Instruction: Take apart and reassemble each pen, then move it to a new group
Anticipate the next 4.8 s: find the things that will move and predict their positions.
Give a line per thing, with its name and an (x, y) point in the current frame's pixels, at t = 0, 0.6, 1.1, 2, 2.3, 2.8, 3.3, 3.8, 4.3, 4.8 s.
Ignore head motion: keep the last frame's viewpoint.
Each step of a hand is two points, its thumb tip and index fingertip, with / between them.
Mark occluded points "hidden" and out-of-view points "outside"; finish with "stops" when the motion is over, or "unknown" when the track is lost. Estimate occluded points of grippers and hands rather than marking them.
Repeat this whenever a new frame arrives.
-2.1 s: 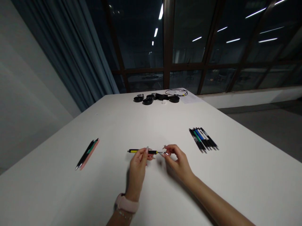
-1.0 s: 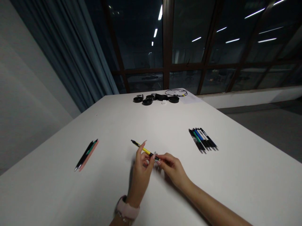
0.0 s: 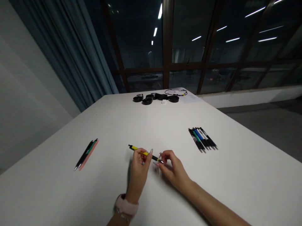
silver pen tip: (162, 162) (160, 156) (161, 157) (160, 160) (162, 162) (160, 159) (161, 161) (160, 161) hidden hidden
right hand: (160, 163)/(160, 159) (159, 156)/(160, 160) (162, 151)/(162, 167) (159, 160)/(160, 168) (161, 156)/(162, 167) (160, 159)/(159, 162) (159, 162)/(160, 163) (159, 162)/(160, 164) (156, 162)/(160, 172) (157, 163)/(159, 166)

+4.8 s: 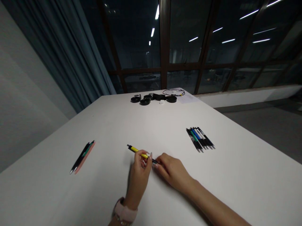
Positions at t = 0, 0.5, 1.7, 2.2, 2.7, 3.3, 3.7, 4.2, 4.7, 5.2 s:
yellow and black pen: (143, 155) (171, 143) (189, 138) stops
pink pen barrel: (85, 158) (85, 158) (85, 158) (85, 158) (85, 158) (102, 154) (149, 151) (159, 153) (164, 153) (161, 152)
left hand: (151, 156)/(147, 154) (146, 153)/(147, 154) (135, 150)/(135, 160) unknown
right hand: (154, 165)/(157, 168) (177, 150)/(179, 153) (185, 138)/(189, 151) (184, 138)/(188, 149) (184, 138)/(187, 149) (182, 139)/(187, 151) (179, 142)/(185, 154) (171, 150)/(175, 161) (160, 160)/(167, 169) (163, 157)/(165, 165)

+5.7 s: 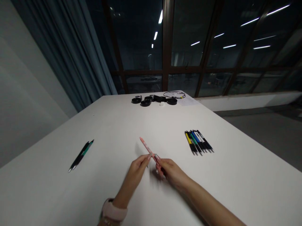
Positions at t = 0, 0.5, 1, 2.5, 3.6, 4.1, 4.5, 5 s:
pink pen barrel: (150, 151) (143, 155) (141, 157) (158, 160) (158, 159) (157, 160) (156, 159) (155, 156)
left hand: (151, 156)/(154, 157) (151, 155)/(152, 158) (152, 155)/(148, 165) (152, 163)/(149, 175) (152, 164)/(148, 175) (151, 163)/(149, 174) (149, 161)/(148, 167) (145, 160)/(148, 154)
right hand: (157, 154)/(159, 171) (159, 151)/(160, 170) (158, 156)/(161, 171) (172, 145)/(172, 150) (171, 145)/(168, 145) (173, 148)/(168, 147) (169, 152)/(170, 156) (167, 151)/(169, 156)

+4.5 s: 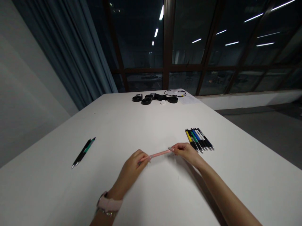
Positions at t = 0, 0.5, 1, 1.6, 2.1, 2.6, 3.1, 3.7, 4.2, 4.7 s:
pink pen barrel: (156, 155) (155, 152) (148, 153) (142, 150) (144, 149) (155, 152) stops
thin ink refill: hidden hidden (160, 158) (165, 152) (162, 149) (162, 147) (158, 150) (159, 153) (160, 156) (160, 156)
left hand: (149, 157)/(149, 163) (145, 157)/(149, 151) (153, 161)/(157, 152) (148, 159)/(151, 154) (152, 158)/(149, 147) (163, 167)/(162, 151) (160, 167)/(161, 153) (163, 167)/(162, 154) (165, 165)/(163, 152) (163, 161)/(163, 152)
right hand: (169, 148)/(170, 152) (167, 148)/(169, 153) (164, 159)/(162, 160) (173, 156)/(173, 158) (168, 152)/(167, 153) (167, 153)/(165, 153) (165, 161)/(161, 161) (167, 153)/(164, 149) stops

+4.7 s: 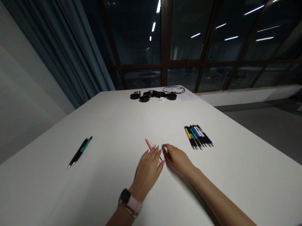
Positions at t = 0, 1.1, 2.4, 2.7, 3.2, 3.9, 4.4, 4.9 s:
pink pen barrel: (152, 149) (149, 154) (149, 154) (149, 154) (149, 154) (146, 154) (126, 144) (122, 146)
thin ink refill: (159, 155) (157, 153) (157, 153) (157, 153) (157, 153) (155, 151) (151, 149) (141, 161)
left hand: (162, 160)/(162, 150) (134, 152)/(132, 160) (136, 148)/(135, 156) (122, 147)/(119, 157) (121, 147)/(119, 158) (146, 153)/(144, 165) (132, 143)/(136, 148) (129, 143)/(132, 149)
right hand: (165, 153)/(163, 147) (177, 143)/(174, 137) (181, 139)/(178, 132) (181, 139)/(178, 132) (181, 139)/(178, 131) (157, 156)/(156, 145) (158, 159)/(150, 150) (148, 175)/(139, 164)

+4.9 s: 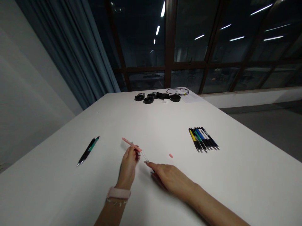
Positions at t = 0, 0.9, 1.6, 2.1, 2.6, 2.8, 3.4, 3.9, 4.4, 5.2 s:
pink pen barrel: (132, 145) (136, 146) (149, 153) (156, 155) (156, 156) (157, 157) (154, 154) (150, 152) stops
thin ink refill: (147, 161) (154, 158) (168, 155) hidden hidden hidden hidden hidden hidden hidden
pink pen tip: (171, 156) hidden hidden hidden hidden hidden hidden hidden (171, 148) (171, 146)
left hand: (136, 143)/(138, 149) (142, 145)/(143, 150) (153, 149)/(157, 155) (159, 152)/(160, 160) (160, 152)/(164, 162) (161, 152)/(166, 161) (157, 151)/(162, 158) (153, 147)/(158, 154) stops
right hand: (154, 175)/(145, 164) (159, 163)/(158, 150) (168, 148)/(167, 144) (171, 142)/(171, 139) (173, 146)/(174, 139) (173, 144)/(173, 140) (172, 145)/(172, 139) (173, 147)/(172, 141) (171, 149)/(168, 146) (172, 143)/(170, 148)

